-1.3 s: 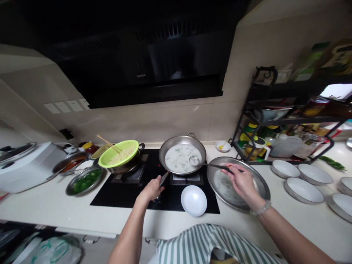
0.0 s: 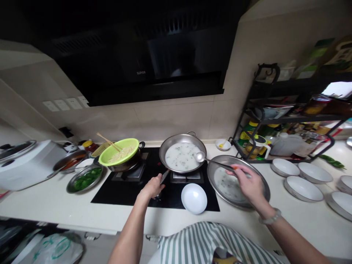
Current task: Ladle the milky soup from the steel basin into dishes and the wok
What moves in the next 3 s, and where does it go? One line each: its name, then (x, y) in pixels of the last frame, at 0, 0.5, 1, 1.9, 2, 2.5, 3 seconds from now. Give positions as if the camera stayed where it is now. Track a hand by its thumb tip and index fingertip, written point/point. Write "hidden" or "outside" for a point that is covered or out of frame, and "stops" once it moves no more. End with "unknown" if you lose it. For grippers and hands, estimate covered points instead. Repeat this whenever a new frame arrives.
long-handled steel ladle: (220, 165) (198, 164) (207, 163) (217, 164) (225, 165) (246, 182) (253, 176)
right hand: (234, 167)/(232, 166) (208, 162)/(205, 163) (217, 161)/(217, 162) (235, 164)/(237, 165) (244, 166)/(247, 167) (257, 196)/(254, 191) (271, 184)/(272, 183)

